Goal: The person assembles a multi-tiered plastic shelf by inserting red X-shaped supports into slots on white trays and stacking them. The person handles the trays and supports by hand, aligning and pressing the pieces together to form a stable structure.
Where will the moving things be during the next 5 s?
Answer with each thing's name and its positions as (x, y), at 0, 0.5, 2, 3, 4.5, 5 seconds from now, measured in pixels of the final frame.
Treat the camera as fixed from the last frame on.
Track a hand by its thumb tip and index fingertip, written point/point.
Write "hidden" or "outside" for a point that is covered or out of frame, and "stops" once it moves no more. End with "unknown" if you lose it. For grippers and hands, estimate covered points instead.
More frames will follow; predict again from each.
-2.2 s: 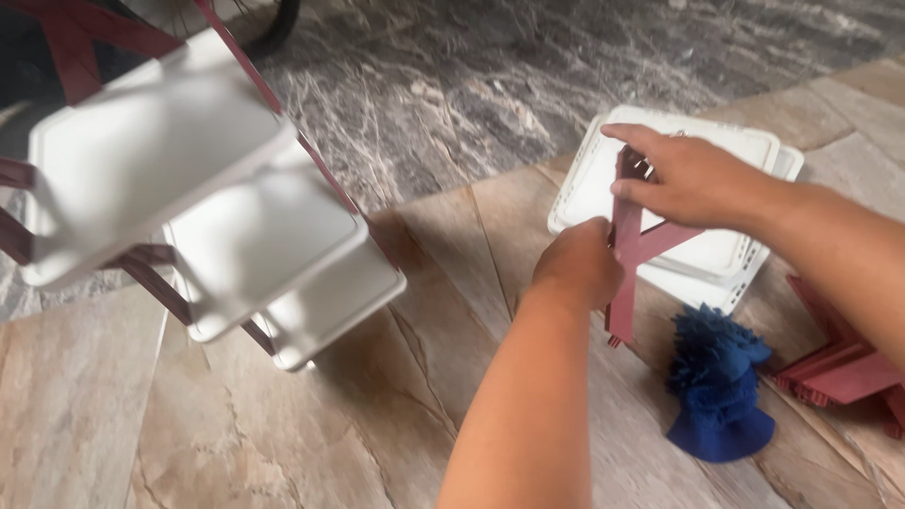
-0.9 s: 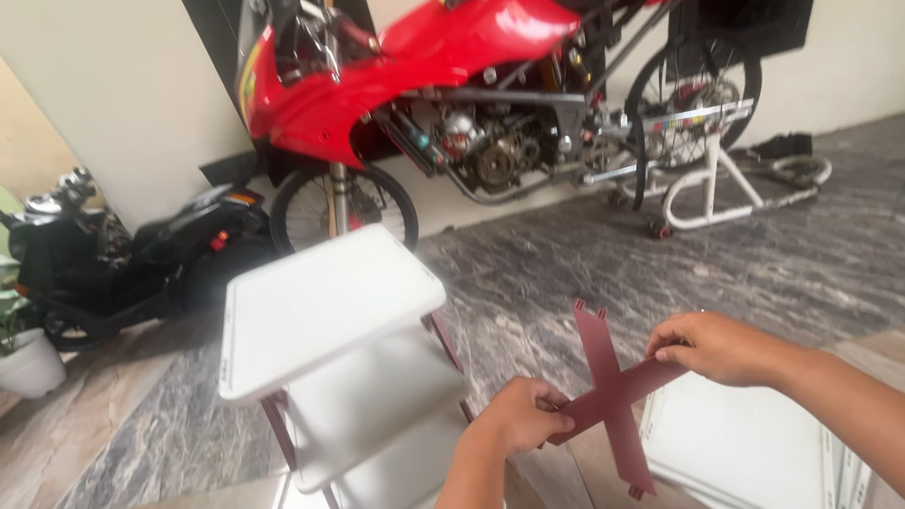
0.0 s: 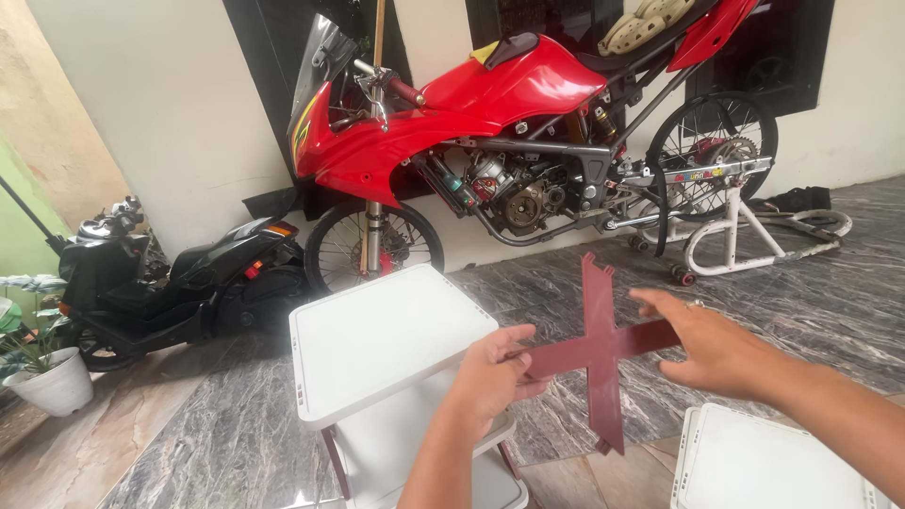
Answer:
red X-shaped plastic support: (601, 348) (571, 320) (502, 306) (490, 298) (480, 241) (482, 242)
left hand: (524, 355)/(532, 332) (480, 320)/(487, 294) (413, 337)/(420, 300) (440, 338)/(447, 337) (460, 336)/(442, 334) (461, 337)/(443, 335)
right hand: (661, 365)/(635, 291) (637, 336)/(632, 298) (572, 319)/(552, 288) (559, 323)/(550, 317) (501, 301)/(507, 277) (507, 304)/(514, 300)

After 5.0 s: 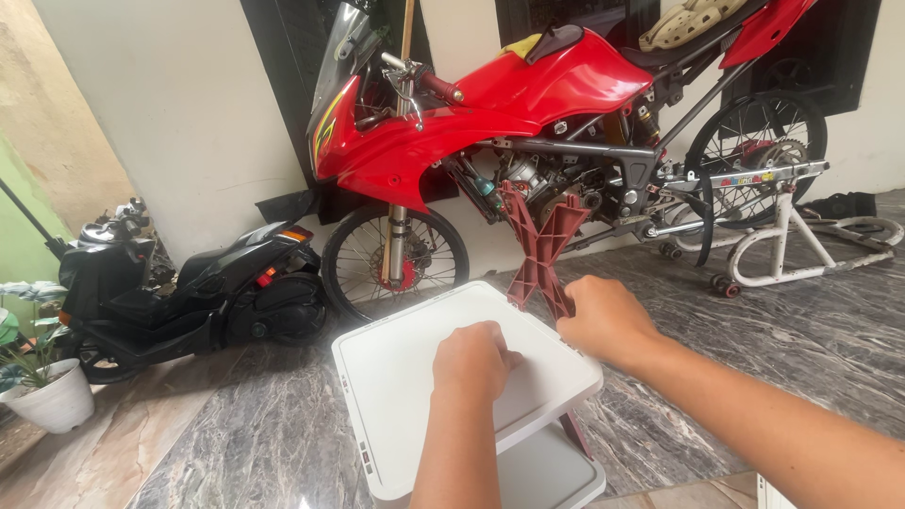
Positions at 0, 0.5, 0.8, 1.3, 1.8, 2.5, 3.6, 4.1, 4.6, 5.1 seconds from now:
red X-shaped plastic support: (540, 254) (534, 258) (535, 257) (536, 257) (541, 257) (577, 260) (570, 269) (625, 272) (658, 314) (648, 280)
left hand: (516, 360)/(495, 356) (516, 361)/(497, 358) (513, 361)/(506, 354) (514, 361)/(507, 357) (514, 360)/(507, 355) (506, 357)/(503, 358) (505, 367)/(499, 354) (501, 363)/(494, 349) (605, 364)/(610, 342) (537, 342)/(522, 343)
right hand: (571, 324)/(577, 319) (577, 328)/(577, 324) (581, 328)/(586, 339) (574, 322)/(582, 321) (575, 327)/(584, 326) (599, 334)/(616, 333) (608, 333)/(612, 325) (658, 342)/(675, 340) (698, 383)/(705, 381) (681, 347)/(689, 336)

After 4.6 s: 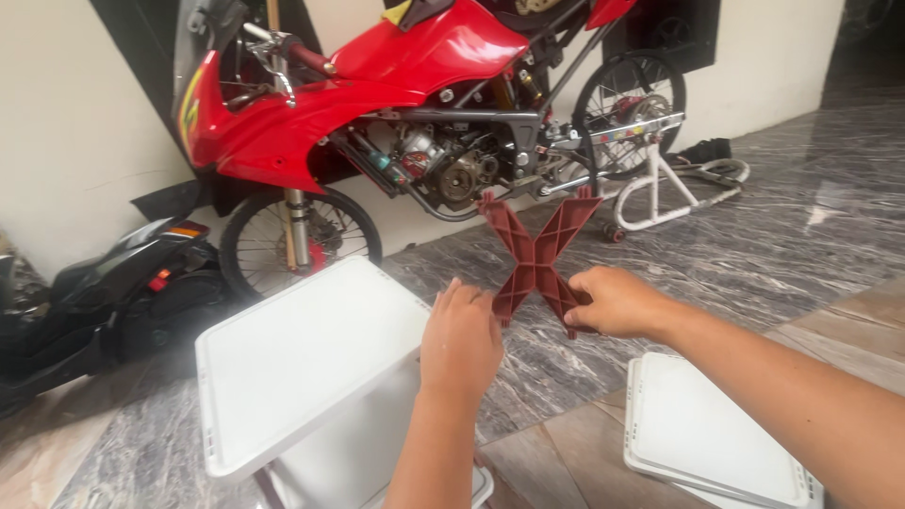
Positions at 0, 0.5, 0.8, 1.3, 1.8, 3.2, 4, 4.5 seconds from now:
red X-shaped plastic support: (534, 264) (522, 235) (462, 218) (391, 236) (358, 236) (313, 233) stops
multi-tier shelf of white trays and red supports: (322, 375) (333, 369) (357, 359) (369, 352) (373, 350) (363, 347) stops
left hand: (486, 316)/(489, 295) (425, 305)/(416, 309) (363, 338)/(346, 336) (341, 330)/(316, 328) (318, 327)/(292, 311) (281, 313)/(285, 307) (274, 310)/(281, 304) (275, 304)/(280, 305)
right hand: (570, 319)/(577, 317) (553, 290)/(561, 280) (493, 276)/(503, 264) (420, 274)/(422, 266) (389, 261)/(387, 257) (356, 245)/(337, 239) (355, 248)/(343, 238) (355, 245)/(344, 240)

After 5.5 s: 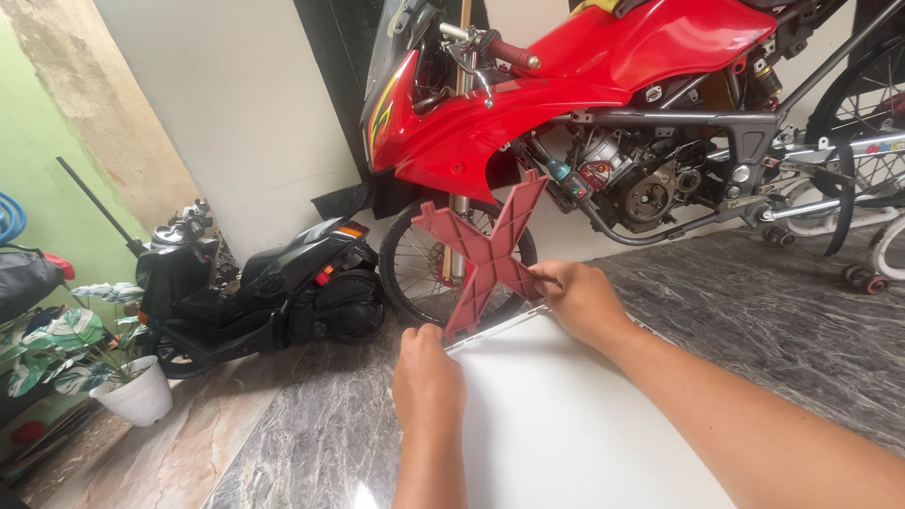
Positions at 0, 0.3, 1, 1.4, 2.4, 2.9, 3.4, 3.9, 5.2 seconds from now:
red X-shaped plastic support: (492, 260) (498, 261) (531, 245) (521, 263) (504, 280) (503, 275) (502, 270) (494, 271) (471, 285)
multi-tier shelf of white trays and red supports: (559, 431) (562, 429) (567, 425) (571, 433) (577, 452) (577, 451) (574, 446) (574, 431) (557, 425)
left hand: (438, 361)/(438, 335) (438, 360)/(440, 341) (464, 359)/(447, 367) (488, 368)/(447, 372) (495, 375)/(446, 358) (494, 370)/(448, 356) (493, 364)/(448, 357) (477, 355)/(442, 342) (450, 358)/(444, 350)
right hand: (546, 285)/(532, 273) (548, 284)/(537, 276) (557, 272)/(548, 278) (558, 289)/(545, 285) (559, 303)/(540, 288) (556, 300)/(538, 280) (556, 303)/(536, 278) (551, 292)/(536, 277) (534, 311)/(515, 297)

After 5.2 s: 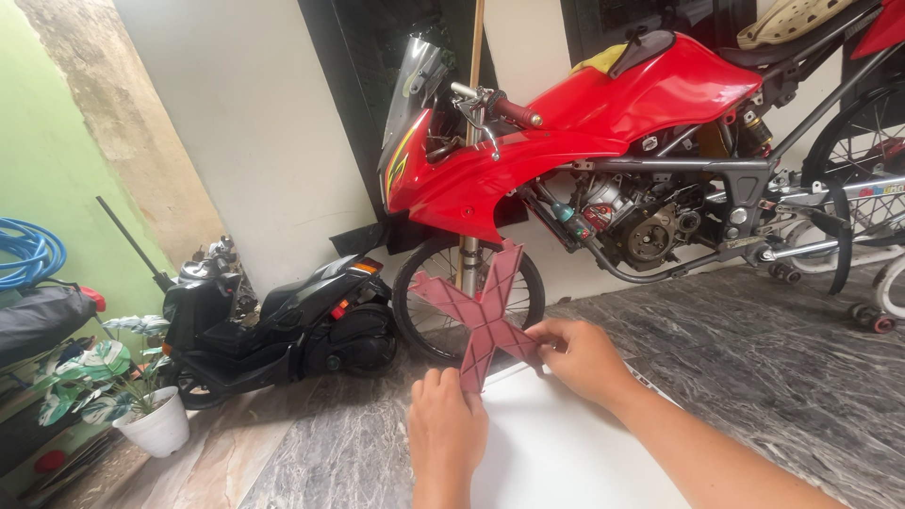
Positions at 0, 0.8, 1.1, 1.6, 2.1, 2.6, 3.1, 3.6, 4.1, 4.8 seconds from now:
red X-shaped plastic support: (486, 324) (492, 351) (485, 315) (496, 297) (489, 313) (490, 312) (475, 313) (483, 308) (490, 303) (491, 314)
left hand: (467, 393)/(460, 385) (456, 384)/(457, 347) (450, 365)/(408, 325) (462, 383)/(442, 348) (454, 376)/(451, 363) (451, 381)/(454, 357) (455, 393)/(454, 352) (448, 388)/(453, 342) (453, 373)/(455, 347) (451, 374)/(454, 362)
right hand: (545, 349)/(528, 335) (546, 339)/(514, 305) (553, 315)/(539, 304) (539, 324)/(534, 316) (534, 340)/(516, 315) (554, 335)/(550, 330) (558, 340)/(544, 331) (556, 339)/(540, 330) (550, 341)/(539, 325) (553, 340)/(544, 332)

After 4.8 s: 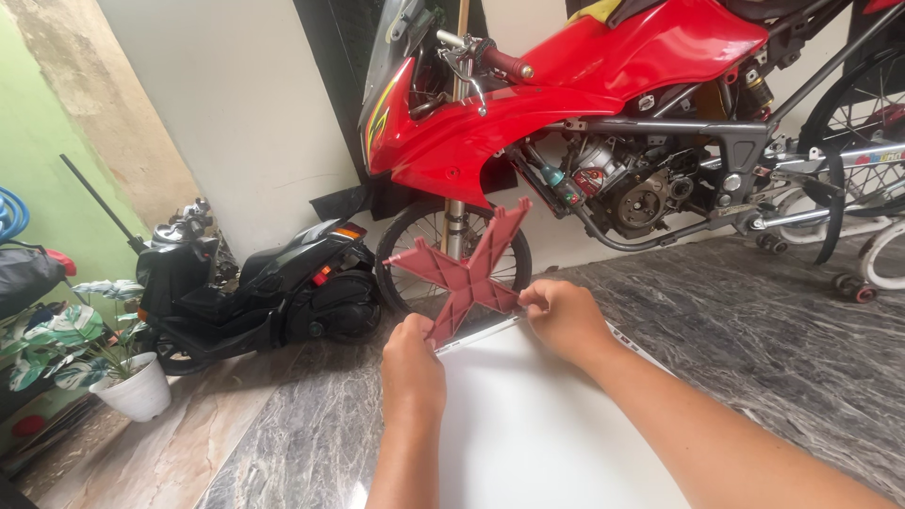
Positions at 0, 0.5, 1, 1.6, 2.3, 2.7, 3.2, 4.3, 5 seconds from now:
multi-tier shelf of white trays and red supports: (540, 436) (541, 431) (546, 428) (551, 427) (556, 430) (558, 425) (554, 425) (559, 434) (556, 434)
right hand: (533, 308)/(524, 299) (546, 307)/(530, 298) (554, 301)/(533, 295) (538, 307)/(519, 297) (542, 304)/(540, 301) (587, 265)/(591, 256) (539, 293)/(523, 279) (546, 301)/(535, 297) (536, 296)/(526, 289)

